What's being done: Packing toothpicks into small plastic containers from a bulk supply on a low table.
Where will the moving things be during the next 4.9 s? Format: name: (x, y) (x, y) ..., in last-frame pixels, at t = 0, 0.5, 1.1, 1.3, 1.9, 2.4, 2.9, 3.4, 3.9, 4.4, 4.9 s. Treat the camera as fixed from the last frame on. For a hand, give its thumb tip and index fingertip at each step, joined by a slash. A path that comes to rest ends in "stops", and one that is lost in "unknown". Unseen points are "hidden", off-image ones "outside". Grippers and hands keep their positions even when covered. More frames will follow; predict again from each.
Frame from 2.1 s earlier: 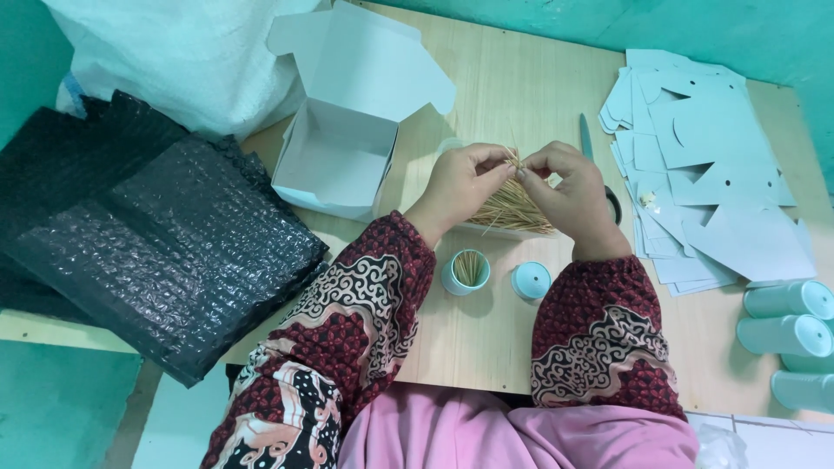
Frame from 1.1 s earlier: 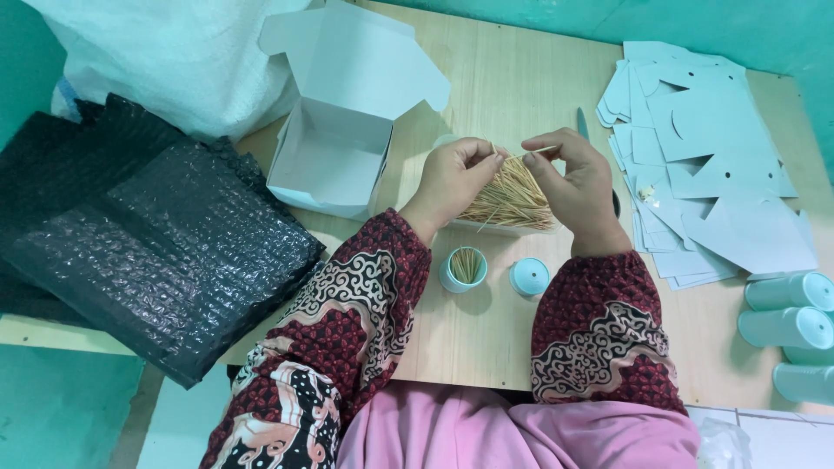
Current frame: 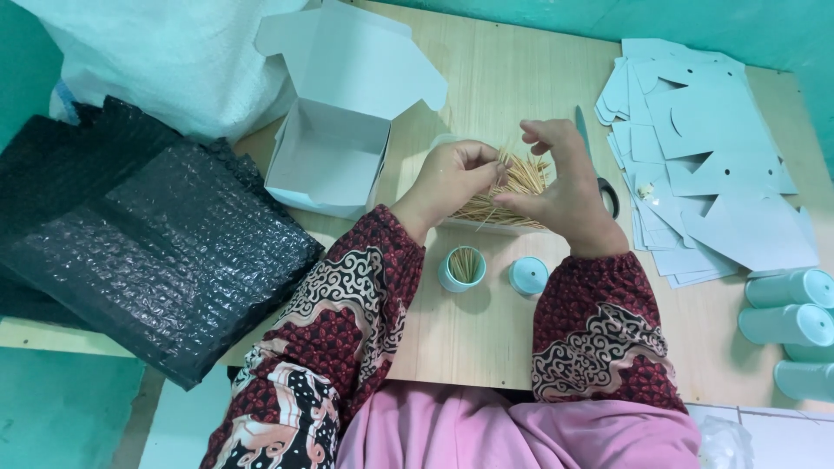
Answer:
small bunch of toothpicks: (502, 167) (502, 161) (500, 162) (502, 163) (494, 240) (474, 263) (469, 269) (465, 266) hidden hidden hidden
left hand: (504, 168)/(509, 167) (507, 165)/(510, 164) (506, 166)/(508, 163) (508, 165)/(510, 162) (493, 254)/(501, 246) (483, 263)/(490, 260) (449, 256)/(458, 266) (446, 248)/(451, 259) (441, 244)/(443, 258) (455, 230)/(469, 234) (471, 179)/(473, 184)
right hand: (488, 199)/(523, 124) (482, 198)/(504, 123) (479, 201)/(502, 123) (480, 199)/(503, 126) (496, 247)/(501, 228) (489, 251)/(493, 246) (479, 258)/(479, 256) (472, 262)/(472, 255) (472, 262)/(472, 258) (504, 228)/(503, 223) (519, 189)/(519, 185)

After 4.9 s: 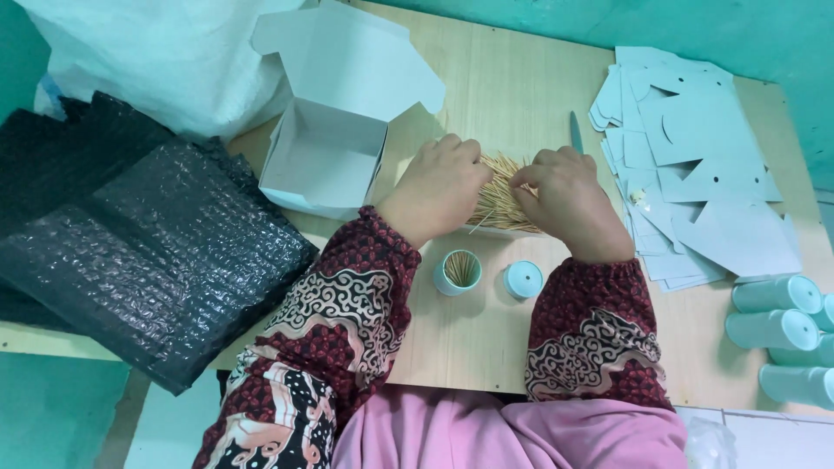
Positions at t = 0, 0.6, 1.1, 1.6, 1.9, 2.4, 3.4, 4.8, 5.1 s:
left hand: (469, 183)/(471, 188) (465, 182)/(469, 195) (483, 176)/(484, 177) (513, 172)/(517, 161) (508, 161)/(512, 157) (505, 163)/(507, 157) (503, 163)/(502, 158) (504, 168)/(502, 168) (504, 167)/(503, 165)
right hand: (516, 193)/(517, 190) (506, 192)/(517, 192) (515, 183)/(516, 180) (514, 175)/(509, 171) (513, 173)/(510, 169) (514, 171)/(510, 163) (502, 184)/(503, 161) (479, 221)/(493, 138) (481, 214)/(490, 140)

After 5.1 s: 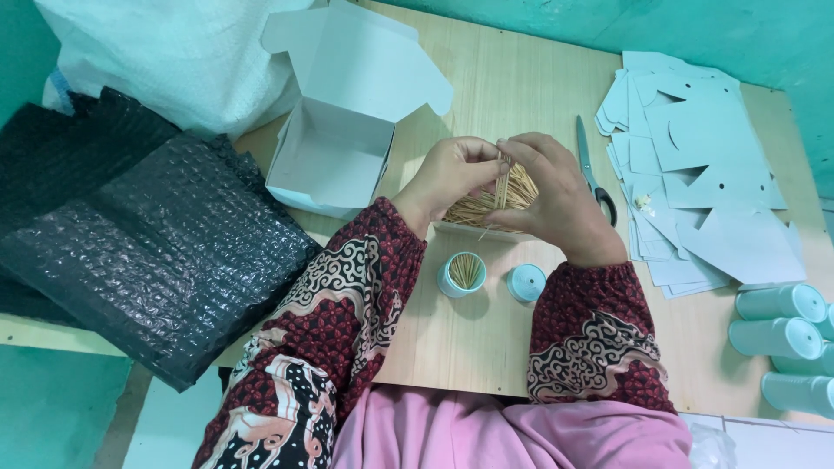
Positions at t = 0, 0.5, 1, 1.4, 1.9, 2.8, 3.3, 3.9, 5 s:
small bunch of toothpicks: (502, 184) (503, 183) (517, 173) (500, 236) (472, 267) (457, 270) hidden hidden hidden
left hand: (511, 168)/(509, 166) (514, 172)/(511, 169) (516, 180)/(524, 182) (504, 242)/(513, 231) (454, 264)/(475, 262) (440, 255)/(457, 258) (477, 237)/(482, 237) (487, 204)/(486, 198) (494, 185)/(488, 188)
right hand: (486, 215)/(497, 141) (483, 216)/(499, 137) (519, 168)/(519, 161) (506, 232)/(508, 230) (481, 256)/(482, 256) (461, 268)/(467, 265) (503, 239)/(500, 237) (533, 213)/(532, 207) (516, 200)/(516, 192)

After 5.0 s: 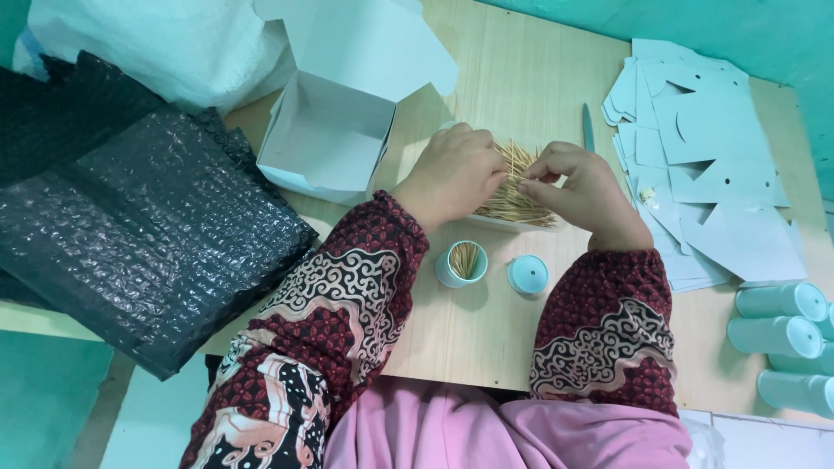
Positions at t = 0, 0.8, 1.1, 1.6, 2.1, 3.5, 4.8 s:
small bunch of toothpicks: (516, 180) (535, 166) (529, 163) (523, 150) (520, 150) (480, 259) (467, 256)
left hand: (500, 173)/(494, 176) (513, 176)/(517, 162) (524, 174)/(532, 167) (519, 167)/(524, 160) (518, 165)/(526, 153) (468, 250)/(484, 254) (449, 235)/(457, 247)
right hand: (522, 190)/(523, 181) (537, 157)/(537, 153) (531, 158)/(531, 155) (514, 172)/(541, 116) (493, 188)/(524, 116) (494, 249)/(495, 252) (477, 252)/(480, 250)

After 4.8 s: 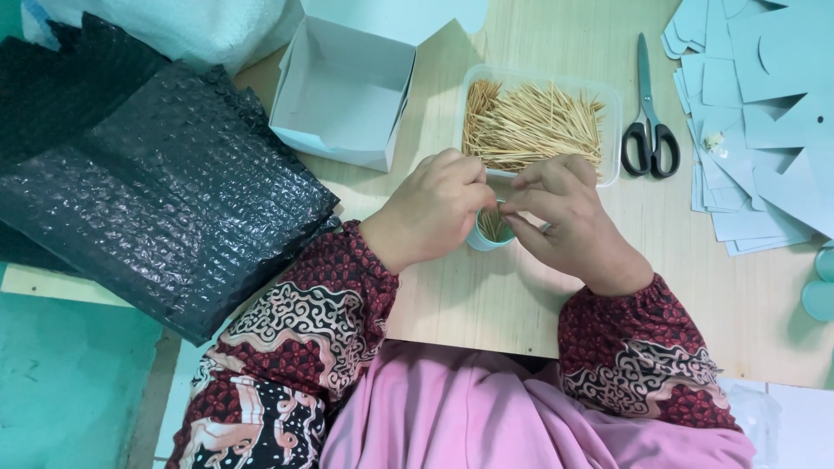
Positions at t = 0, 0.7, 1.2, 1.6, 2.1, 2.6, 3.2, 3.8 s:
small bunch of toothpicks: hidden hidden hidden hidden (564, 111) (582, 95) (545, 122) (519, 180)
left hand: (472, 196)/(482, 208) (548, 135)/(555, 138) (554, 124)/(557, 126) (547, 114)/(545, 125) (544, 116)/(537, 127) (573, 110)/(581, 104) (539, 136)/(551, 123) (517, 184)/(527, 174)
right hand: (504, 214)/(507, 211) (602, 129)/(595, 125) (594, 123)/(598, 121) (577, 123)/(587, 127) (568, 120)/(579, 122) (588, 90)/(582, 89) (522, 170)/(561, 84) (522, 202)/(558, 130)

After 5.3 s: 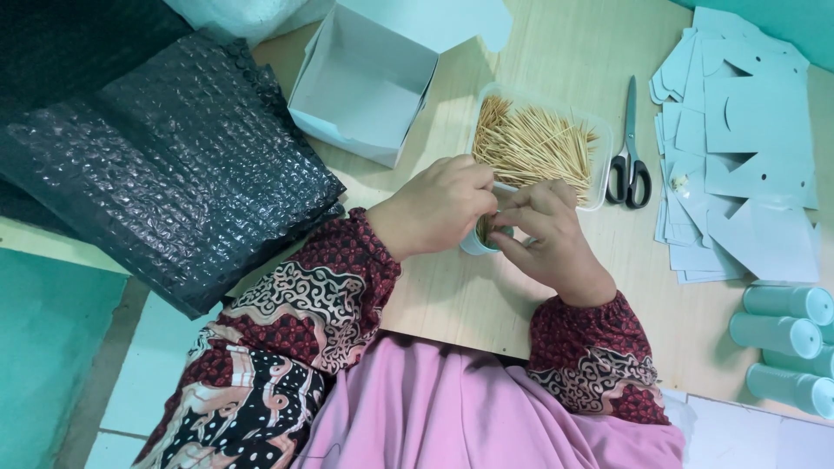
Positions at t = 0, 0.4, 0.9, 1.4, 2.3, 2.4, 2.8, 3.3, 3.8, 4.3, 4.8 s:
left hand: (482, 200)/(481, 214) (484, 204)/(482, 214) (523, 148)/(523, 152) (531, 127)/(525, 139) (558, 136)/(564, 120) (558, 137)/(569, 127) (566, 136)/(559, 134) (565, 117)/(563, 118) (570, 122)/(572, 120) (571, 128)/(569, 129) (568, 136)/(569, 130)
right hand: (486, 231)/(492, 223) (483, 234)/(494, 225) (565, 155)/(570, 151) (555, 152)/(560, 147) (577, 129)/(571, 124) (576, 125)/(571, 121) (585, 115)/(582, 116) (577, 134)/(579, 123) (559, 135)/(560, 139) (542, 161)/(571, 82) (532, 162)/(571, 93)

